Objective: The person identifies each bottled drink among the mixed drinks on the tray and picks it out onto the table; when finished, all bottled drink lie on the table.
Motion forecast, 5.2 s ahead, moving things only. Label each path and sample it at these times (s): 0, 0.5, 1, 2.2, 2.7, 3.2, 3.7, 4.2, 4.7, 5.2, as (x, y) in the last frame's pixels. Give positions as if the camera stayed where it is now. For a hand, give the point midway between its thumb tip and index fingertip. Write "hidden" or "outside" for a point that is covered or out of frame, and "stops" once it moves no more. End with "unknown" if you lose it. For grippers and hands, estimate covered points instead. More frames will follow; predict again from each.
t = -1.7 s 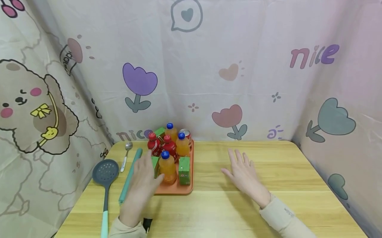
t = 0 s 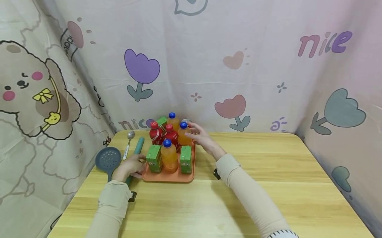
orange soda bottle with blue cap: (184, 136) (184, 135) (185, 135) (232, 129) (232, 132) (231, 134) stops
right hand: (181, 128) (179, 130) (180, 130) (230, 120) (232, 123) (233, 123) (212, 122) (175, 140) (163, 149) (163, 152)

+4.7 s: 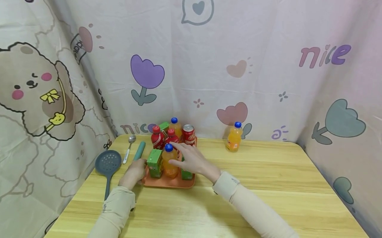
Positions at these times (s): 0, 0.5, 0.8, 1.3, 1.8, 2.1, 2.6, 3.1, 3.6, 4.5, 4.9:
orange soda bottle with blue cap: (170, 161) (170, 162) (169, 162) (165, 160) (169, 148) (178, 144) (199, 136) (221, 135) (241, 138) (252, 139) (253, 139)
right hand: (165, 153) (164, 156) (164, 157) (160, 154) (164, 141) (175, 136) (196, 128) (220, 126) (240, 129) (253, 131) (255, 131)

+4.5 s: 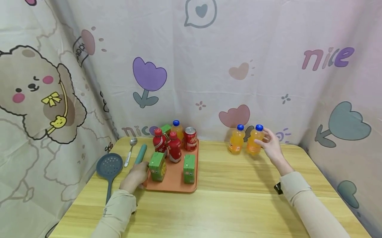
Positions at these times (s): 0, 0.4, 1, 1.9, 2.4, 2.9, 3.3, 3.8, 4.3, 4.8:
right hand: (256, 134) (258, 134) (260, 134) (256, 126) (214, 136) (192, 137) (183, 136) (173, 138) (169, 142) (169, 144)

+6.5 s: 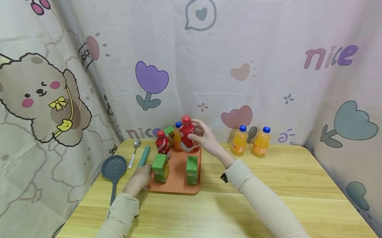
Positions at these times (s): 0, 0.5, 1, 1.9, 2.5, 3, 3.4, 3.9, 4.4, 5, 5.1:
red drink bottle with red cap: (187, 134) (210, 130) (230, 135) (224, 141) (221, 142) stops
right hand: (185, 128) (208, 124) (227, 129) (222, 136) (219, 137) (221, 139) (205, 145) (183, 148) (171, 145) (165, 141) (164, 141)

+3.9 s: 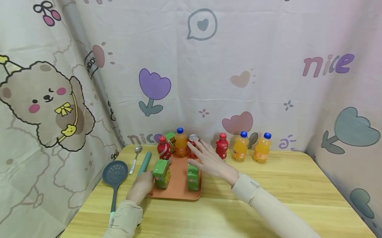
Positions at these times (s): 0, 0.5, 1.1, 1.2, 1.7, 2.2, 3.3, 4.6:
red drink bottle with red cap: (164, 149) (164, 149) (164, 149) (164, 149) (164, 149) (164, 149) (167, 142) (209, 141)
right hand: (184, 153) (172, 150) (167, 146) (166, 146) (161, 145) (160, 147) (162, 139) (206, 135)

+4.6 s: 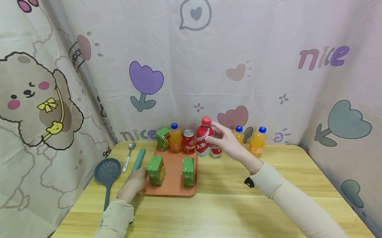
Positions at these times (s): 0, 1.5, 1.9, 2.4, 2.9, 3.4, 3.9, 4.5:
red drink bottle with red cap: (204, 138) (225, 156) stops
right hand: (201, 130) (222, 151) (223, 152) (224, 152) (216, 156) (188, 155) (178, 143) (174, 135)

